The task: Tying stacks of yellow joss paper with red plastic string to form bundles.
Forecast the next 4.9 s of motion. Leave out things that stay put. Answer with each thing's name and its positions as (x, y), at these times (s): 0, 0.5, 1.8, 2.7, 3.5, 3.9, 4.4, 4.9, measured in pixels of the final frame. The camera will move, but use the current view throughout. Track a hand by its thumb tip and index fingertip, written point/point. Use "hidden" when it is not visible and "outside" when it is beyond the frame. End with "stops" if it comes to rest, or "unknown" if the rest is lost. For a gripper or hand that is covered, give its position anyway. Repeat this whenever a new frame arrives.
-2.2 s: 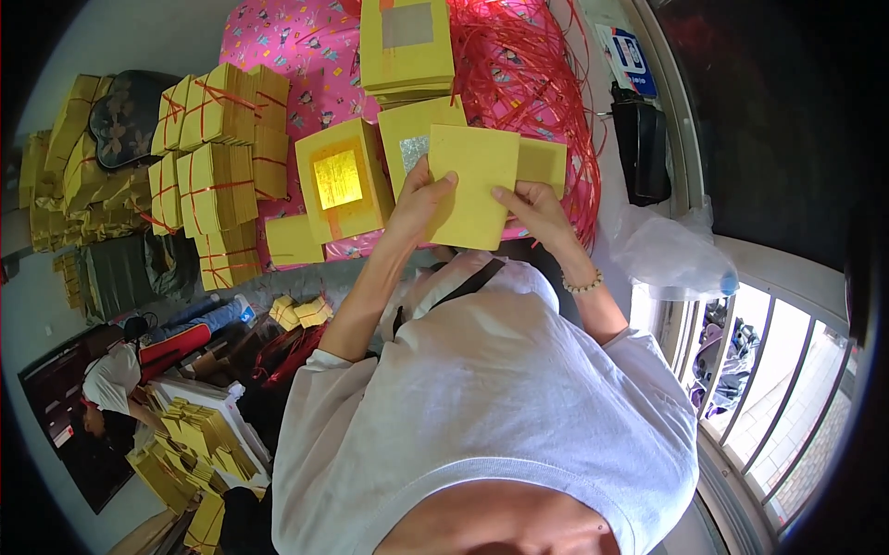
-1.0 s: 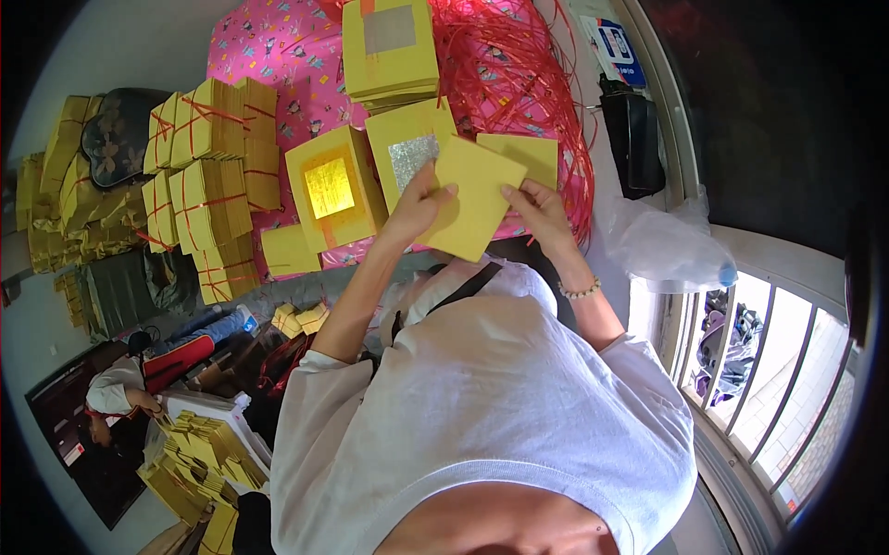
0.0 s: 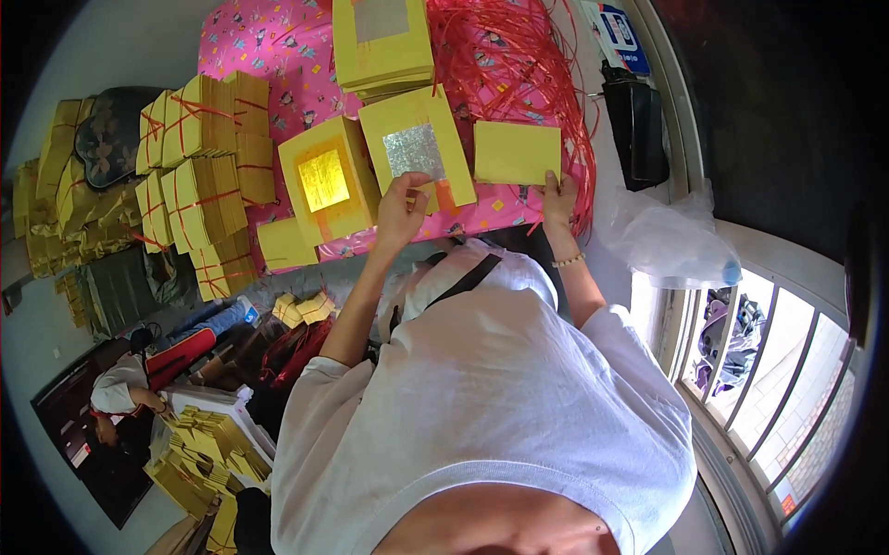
sheaf of yellow joss paper: (517, 153) (510, 160) (491, 180) stops
sheaf of yellow silver-foil joss paper: (414, 151) (414, 151) (414, 151) (383, 179) (370, 177) (384, 178) (381, 235) (379, 251)
left hand: (428, 193)/(425, 179) (440, 214)/(434, 192) (434, 211)/(432, 201) (435, 206)/(432, 199) (433, 201)/(433, 182) (414, 181)/(411, 161) (436, 185)/(401, 150) (441, 183)/(432, 157)
right hand: (549, 172)/(547, 171) (545, 172)/(544, 170) (530, 173)/(537, 170) (469, 195)/(468, 188) (460, 184)/(461, 179) (443, 175)/(460, 123) (447, 194)/(446, 165) (459, 186)/(466, 150)

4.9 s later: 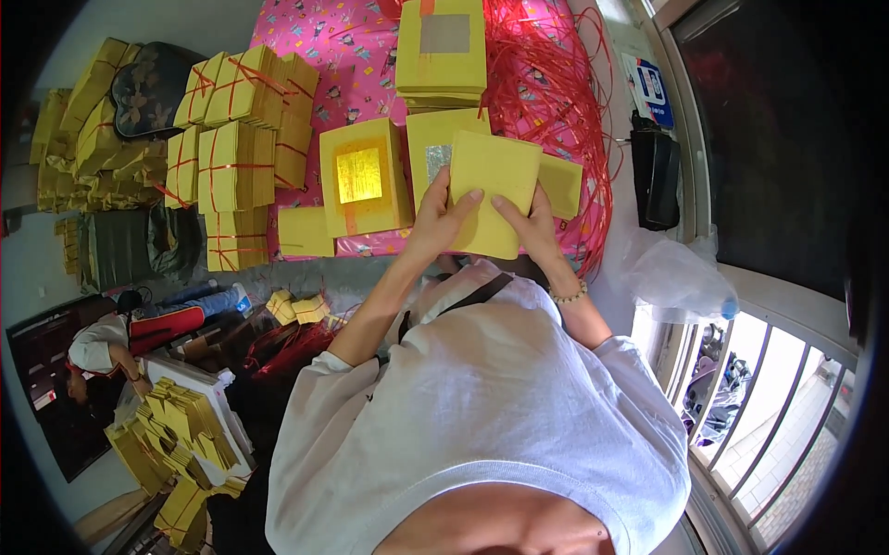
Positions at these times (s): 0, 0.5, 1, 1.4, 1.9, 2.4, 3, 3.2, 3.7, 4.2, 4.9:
sheaf of yellow silver-foil joss paper: (490, 193) (498, 196) (497, 195) (496, 195) (478, 172) (477, 171) (467, 170) (467, 170) (489, 193) (483, 199) (472, 183)
left hand: (482, 193)/(475, 169) (487, 195)/(482, 170) (486, 191)/(483, 169) (484, 189)/(481, 164) (466, 176)/(466, 156) (464, 174)/(462, 157) (464, 179)/(462, 162) (464, 178)/(461, 159) (475, 184)/(476, 164) (469, 186)/(473, 167) (459, 172)/(461, 153)
right hand: (494, 201)/(505, 169) (500, 204)/(509, 174) (500, 205)/(510, 171) (513, 184)/(508, 171) (487, 180)/(492, 161) (485, 182)/(490, 163) (475, 186)/(459, 151) (478, 183)/(459, 152) (514, 166)/(510, 156) (507, 188)/(500, 189) (494, 208)/(488, 208)

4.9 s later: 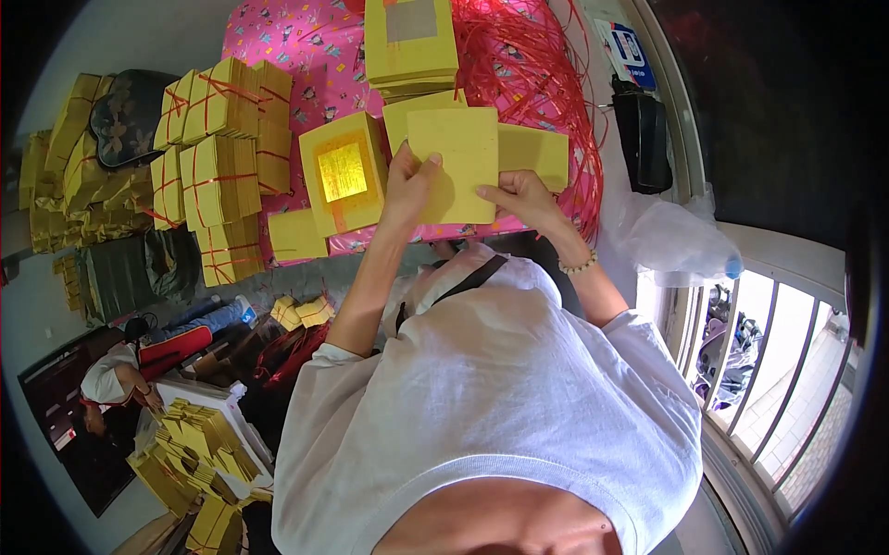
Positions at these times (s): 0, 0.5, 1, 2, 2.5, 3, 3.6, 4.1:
sheaf of yellow silver-foil joss paper: (454, 165) (447, 162) (472, 195) (529, 158) stops
sheaf of yellow silver-foil joss paper: (399, 125) (399, 125) (399, 125) (399, 125) (399, 125) (399, 125) (399, 125) (425, 141)
left hand: (440, 155)/(440, 136) (434, 156)/(431, 134) (457, 181)/(462, 164) (511, 143)/(508, 124) (508, 148)/(507, 129) (474, 171)/(473, 149) (447, 215)/(444, 191) (446, 205)/(442, 197)
right hand: (480, 188)/(475, 189) (485, 189)/(483, 192) (515, 180)/(509, 183) (556, 179)/(553, 180) (535, 180)/(548, 160) (529, 178)/(540, 156) (484, 208)/(478, 188) (483, 195)/(483, 189)

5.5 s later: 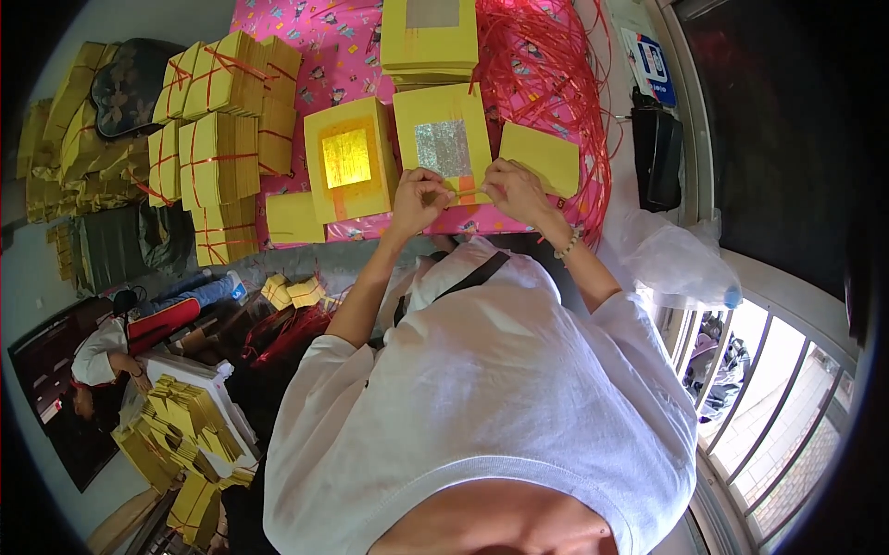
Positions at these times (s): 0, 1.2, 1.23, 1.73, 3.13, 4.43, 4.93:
sheaf of yellow silver-foil joss paper: (443, 146) (463, 156) (463, 159) (475, 149) (486, 155) (467, 171) (470, 167)
left hand: (450, 197)/(447, 192) (444, 164)/(433, 142) (444, 162)/(431, 139) (463, 163)/(454, 136) (464, 152)/(464, 130) (447, 156)/(449, 131) (452, 147)/(455, 128)
right hand: (488, 190)/(490, 187) (465, 182)/(473, 139) (466, 181)/(475, 139) (474, 173)/(480, 141) (497, 158)/(496, 131) (509, 152)/(501, 156) (501, 165)/(493, 167)

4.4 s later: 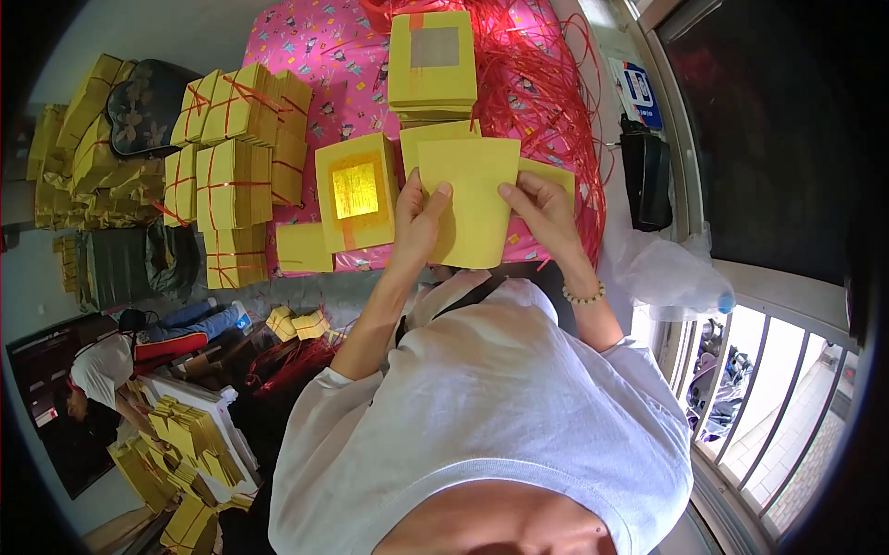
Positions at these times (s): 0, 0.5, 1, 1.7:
sheaf of yellow silver-foil joss paper: (468, 200) (471, 197) (472, 186) (502, 194)
left hand: (449, 186)/(451, 163) (454, 178)/(456, 161) (456, 169)/(459, 153) (495, 173)/(497, 161)
right hand: (506, 181)/(499, 185) (499, 194)/(492, 196) (499, 207)/(494, 210) (536, 200)/(536, 192)

